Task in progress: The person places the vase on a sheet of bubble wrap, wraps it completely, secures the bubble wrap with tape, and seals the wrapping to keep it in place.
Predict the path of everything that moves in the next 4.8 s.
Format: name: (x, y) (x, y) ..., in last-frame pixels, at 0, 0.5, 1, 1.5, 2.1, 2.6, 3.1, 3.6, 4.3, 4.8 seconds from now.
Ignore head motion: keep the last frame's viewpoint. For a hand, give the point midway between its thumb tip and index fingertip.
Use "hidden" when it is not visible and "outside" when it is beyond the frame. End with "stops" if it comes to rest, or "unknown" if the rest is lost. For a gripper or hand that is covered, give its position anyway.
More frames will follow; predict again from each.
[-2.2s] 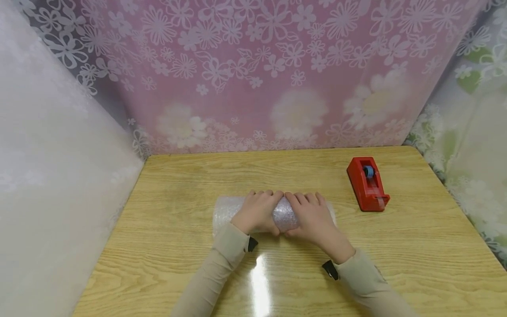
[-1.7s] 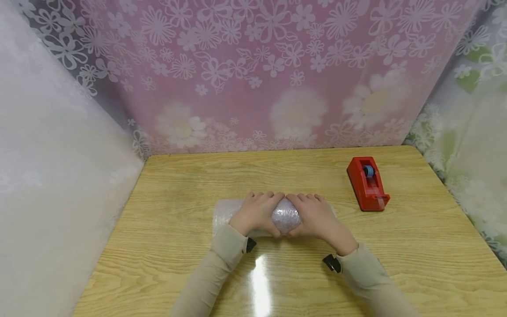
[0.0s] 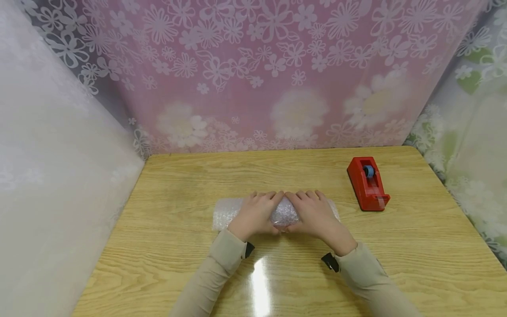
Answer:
right hand: (289, 212) (290, 212) (290, 212) (290, 213) (382, 180) (391, 198) (383, 197) (381, 196) (384, 200) (384, 200)

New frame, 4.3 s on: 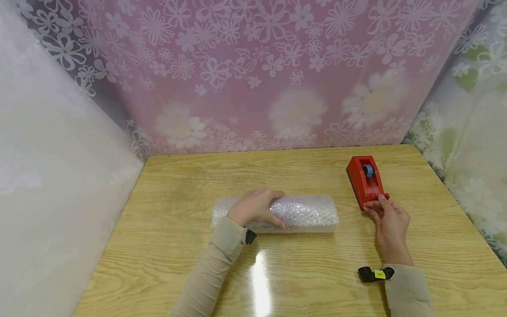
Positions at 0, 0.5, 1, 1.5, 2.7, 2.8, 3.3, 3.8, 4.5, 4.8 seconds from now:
piece of clear tape: hidden hidden hidden hidden (369, 188) (366, 187) (319, 195) (288, 212) (283, 219) (284, 219)
right hand: (384, 198) (384, 199) (384, 200) (383, 199) (377, 188) (370, 188) (325, 195) (292, 212) (289, 220) (288, 220)

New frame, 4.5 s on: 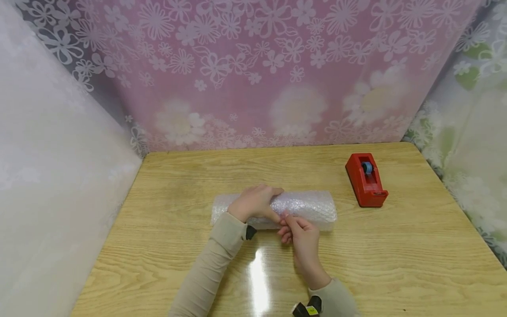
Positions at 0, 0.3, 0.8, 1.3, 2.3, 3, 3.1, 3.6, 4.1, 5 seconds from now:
right hand: (288, 217) (288, 217) (288, 220) (288, 222) (289, 219) (287, 222) (288, 222) (289, 228) (289, 231) (289, 234)

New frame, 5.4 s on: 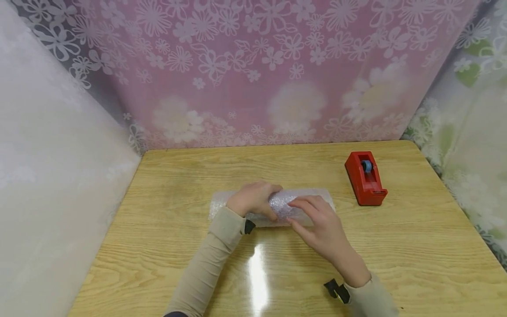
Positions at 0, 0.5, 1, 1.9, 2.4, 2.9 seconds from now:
bubble-wrapped vase: (273, 208) (272, 206) (273, 206) (273, 192) (273, 180) (273, 178)
left hand: (285, 204) (285, 203) (283, 209) (281, 191) (281, 179) (280, 178)
right hand: (293, 214) (294, 207) (295, 210) (295, 191) (293, 180) (290, 178)

